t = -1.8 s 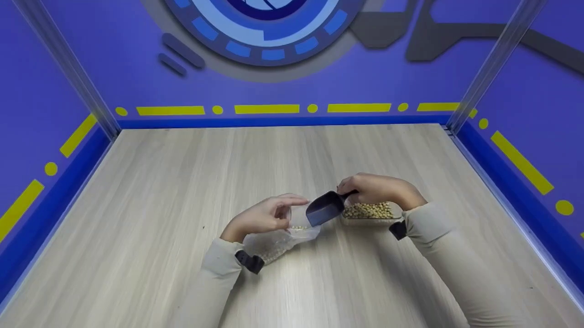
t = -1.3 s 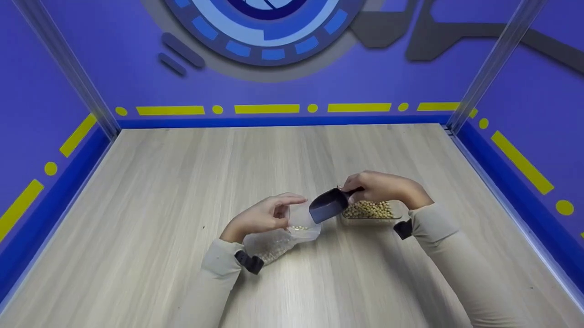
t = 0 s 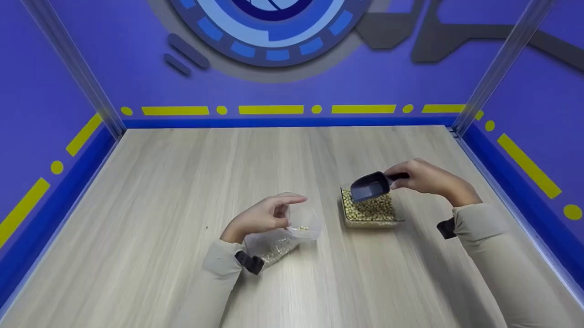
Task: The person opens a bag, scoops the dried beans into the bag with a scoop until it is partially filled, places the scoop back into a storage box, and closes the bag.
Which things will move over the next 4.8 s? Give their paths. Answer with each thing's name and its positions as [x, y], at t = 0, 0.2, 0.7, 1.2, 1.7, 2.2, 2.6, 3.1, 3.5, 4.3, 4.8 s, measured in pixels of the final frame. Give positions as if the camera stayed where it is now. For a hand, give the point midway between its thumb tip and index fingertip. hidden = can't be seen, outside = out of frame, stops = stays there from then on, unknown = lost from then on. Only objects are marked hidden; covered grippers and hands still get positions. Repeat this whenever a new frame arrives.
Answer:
black plastic scoop: [372, 186] [378, 186] [390, 184] [395, 186] [398, 186] [395, 187] [391, 191] [387, 196] [387, 197] stops
right hand: [389, 186] [396, 186] [407, 184] [409, 184] [413, 186] [412, 189] [406, 192] [399, 200] [398, 202] [397, 200] [394, 200]

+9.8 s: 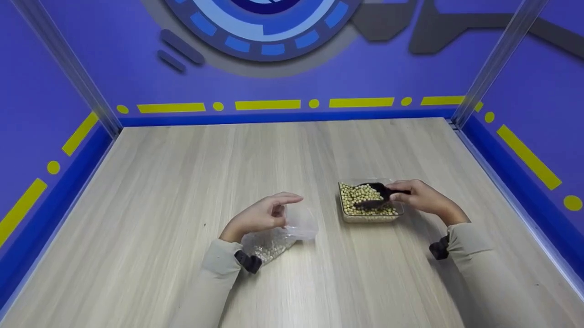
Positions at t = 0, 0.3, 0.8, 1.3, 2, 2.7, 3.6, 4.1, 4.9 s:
black plastic scoop: [373, 194] [372, 193] [372, 193] [372, 192] [374, 192] [373, 188] [350, 191] [337, 196] [325, 201]
right hand: [390, 195] [391, 195] [391, 194] [391, 194] [391, 194] [389, 191] [367, 193] [355, 197] [344, 200]

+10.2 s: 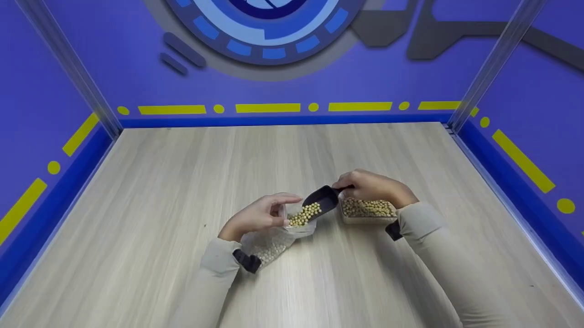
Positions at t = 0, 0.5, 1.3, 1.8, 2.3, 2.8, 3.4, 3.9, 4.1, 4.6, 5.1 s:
black plastic scoop: [323, 200] [322, 202] [323, 198] [324, 196] [337, 187] [353, 186] [369, 186] [377, 186] [379, 186] [386, 185] [390, 186]
right hand: [338, 196] [337, 197] [338, 194] [340, 193] [354, 187] [371, 185] [387, 184] [394, 185] [395, 184] [400, 183] [403, 183]

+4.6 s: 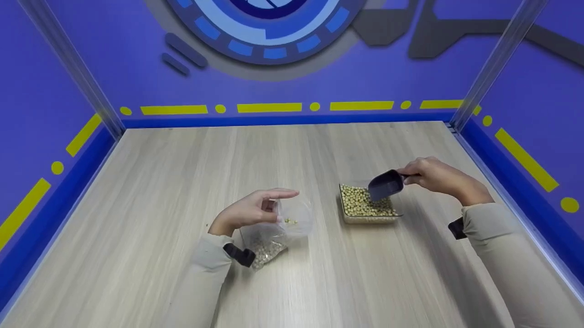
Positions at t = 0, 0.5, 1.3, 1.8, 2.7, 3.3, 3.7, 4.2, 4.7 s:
black plastic scoop: [388, 184] [392, 185] [393, 186] [391, 192] [386, 197] [385, 197] stops
right hand: [402, 182] [405, 182] [406, 185] [404, 191] [397, 199] stops

